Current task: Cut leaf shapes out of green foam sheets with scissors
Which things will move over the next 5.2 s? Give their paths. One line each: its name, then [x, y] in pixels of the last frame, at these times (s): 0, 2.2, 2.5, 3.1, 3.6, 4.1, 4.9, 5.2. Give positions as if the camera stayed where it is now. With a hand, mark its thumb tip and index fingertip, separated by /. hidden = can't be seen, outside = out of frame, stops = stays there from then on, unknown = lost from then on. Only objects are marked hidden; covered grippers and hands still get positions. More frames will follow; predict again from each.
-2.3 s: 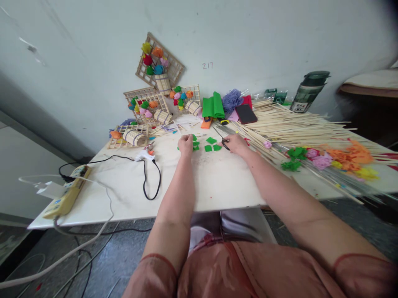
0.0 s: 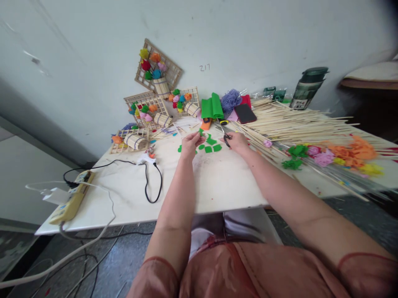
black-handled scissors: [225, 137] [222, 139] [222, 138] [222, 138] [217, 142] [217, 146] stops
small green foam piece: [211, 142] [211, 142] [214, 143] [210, 140] [203, 136] stops
green foam scrap: [201, 132] [230, 155] [230, 155] [230, 155] [230, 155] hidden hidden hidden
left hand: [201, 132]/[202, 134] [211, 140]/[205, 142] [216, 140]/[209, 140] [213, 139]/[208, 143] [204, 136]/[200, 139] [203, 136]/[201, 138] stops
right hand: [220, 138]/[223, 139] [216, 142]/[217, 138] [216, 144]/[217, 138] [214, 141]/[217, 137] [211, 141]/[213, 146] [209, 144]/[214, 149] stops

